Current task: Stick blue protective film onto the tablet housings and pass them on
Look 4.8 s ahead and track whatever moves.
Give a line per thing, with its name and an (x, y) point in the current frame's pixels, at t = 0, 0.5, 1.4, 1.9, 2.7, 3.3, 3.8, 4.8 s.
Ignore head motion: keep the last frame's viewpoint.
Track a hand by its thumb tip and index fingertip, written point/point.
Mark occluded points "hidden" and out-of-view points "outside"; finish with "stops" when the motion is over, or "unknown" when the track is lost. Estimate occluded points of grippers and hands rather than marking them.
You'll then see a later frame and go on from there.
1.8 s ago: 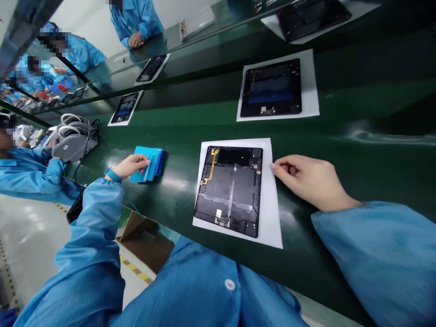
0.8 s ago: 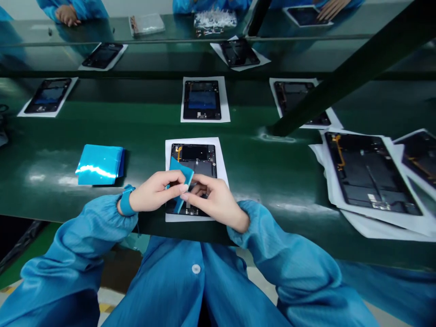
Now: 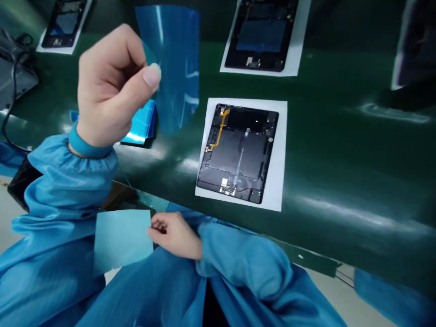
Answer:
translucent blue protective film: (221, 122) (199, 113) (253, 114) (267, 126) (249, 150) (251, 151) (252, 153) (246, 150)

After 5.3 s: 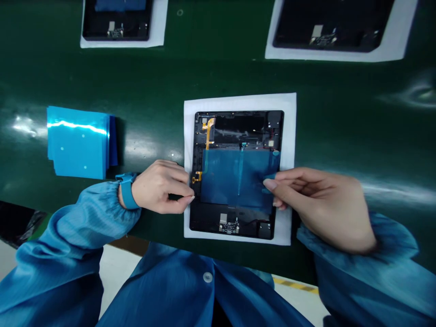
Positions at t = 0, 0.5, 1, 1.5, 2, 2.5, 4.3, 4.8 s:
black tablet housing on white paper: (332, 20) (332, 20) (332, 20) (332, 20) (332, 20) (332, 20) (332, 20) (305, 40)
translucent blue protective film: (238, 179) (254, 204) (255, 212) (241, 207) (242, 207) (251, 207) outside outside
left hand: (193, 195)/(188, 202) (198, 204)/(207, 182) (247, 200)/(256, 180) (189, 126)/(200, 116) (189, 132)/(200, 122) (229, 123)/(235, 104) (194, 112)/(188, 88) (194, 108)/(185, 83)
right hand: (263, 183)/(268, 182) (291, 173)/(294, 178) (303, 171)/(293, 181) (209, 192)/(204, 167) (213, 202)/(217, 171) (242, 197)/(248, 166) (242, 28)/(264, 16) unknown

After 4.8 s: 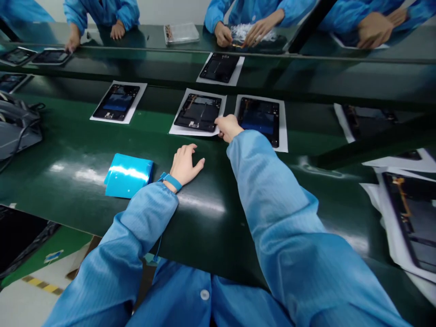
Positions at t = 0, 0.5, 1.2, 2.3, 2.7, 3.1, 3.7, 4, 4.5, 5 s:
black tablet housing on white paper: (247, 142) (235, 153) (253, 208) (236, 203) stops
translucent blue protective film: hidden hidden (151, 177) (136, 171) (300, 232) (282, 235) (248, 215) (240, 206) (210, 196) (230, 219)
pale blue backing sheet: hidden hidden hidden hidden (244, 203) (238, 208) (231, 197) (252, 192) (145, 311) hidden
left hand: (201, 159)/(196, 147) (191, 142)/(204, 151) (214, 215)/(208, 196) (118, 160)/(112, 164) (225, 211)/(218, 215) (253, 225)/(236, 227) (232, 210)/(223, 216) (216, 187)/(202, 194) (183, 171)/(176, 171) (189, 187)/(181, 189)

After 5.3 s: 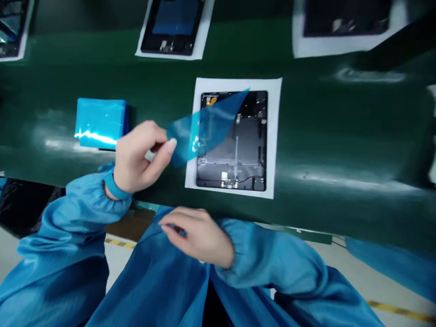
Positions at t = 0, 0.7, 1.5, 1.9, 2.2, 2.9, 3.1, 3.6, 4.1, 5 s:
translucent blue protective film: (204, 127) (215, 128) (236, 127) (242, 130) (241, 134) (242, 140) (242, 140) (241, 140) (239, 141) (235, 140)
left hand: (174, 141)/(167, 152) (229, 141)/(208, 113) (210, 132)/(207, 124) (203, 171)/(198, 160) (204, 169)/(196, 160) stops
right hand: (164, 222)/(159, 223) (248, 143)/(237, 141) (259, 124)/(267, 127) (254, 127)/(268, 126) (254, 131)/(264, 128) (251, 138)/(260, 135) (252, 138)/(260, 134) (251, 139)/(261, 135) (253, 139)/(260, 134) (251, 134)/(256, 133)

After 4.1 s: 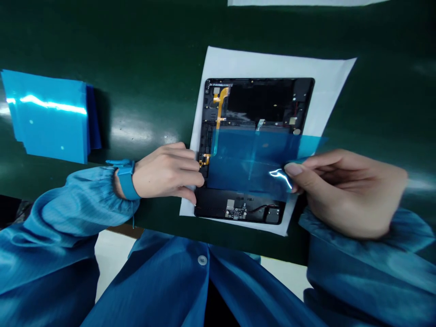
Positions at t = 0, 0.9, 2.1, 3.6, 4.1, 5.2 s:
black tablet housing on white paper: (251, 151) (251, 151) (251, 151) (251, 151) (236, 160) outside
translucent blue protective film: (256, 163) (252, 162) (248, 161) (236, 158) (238, 161) outside
left hand: (205, 203)/(195, 184) (203, 204)/(195, 185) (251, 196)/(265, 165) (256, 73)/(251, 62) (261, 55)/(265, 53) outside
right hand: (279, 169)/(292, 166) (279, 165)/(287, 165) (355, 154)/(324, 164) (260, 206)/(255, 181) (298, 176)/(315, 143) outside

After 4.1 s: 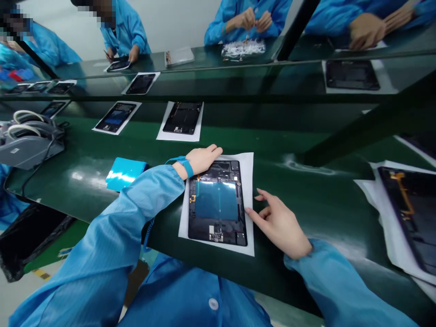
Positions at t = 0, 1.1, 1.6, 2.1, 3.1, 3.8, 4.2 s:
black tablet housing on white paper: (217, 201) (236, 125) (216, 121) stops
black tablet housing on white paper: (183, 118) (171, 115) (174, 131) (180, 157) (211, 186) stops
translucent blue protective film: (217, 200) (235, 126) (216, 121) stops
translucent blue protective film: hidden hidden hidden (123, 169) (129, 175) (198, 198) (205, 192)
left hand: (214, 157)/(218, 156) (157, 126)/(150, 124) unknown
right hand: (247, 206)/(253, 191) (260, 123)/(258, 129) (218, 151)/(215, 150) (221, 152)/(202, 165) (246, 181)/(244, 180) (195, 213)/(198, 198) (208, 203)/(208, 205)

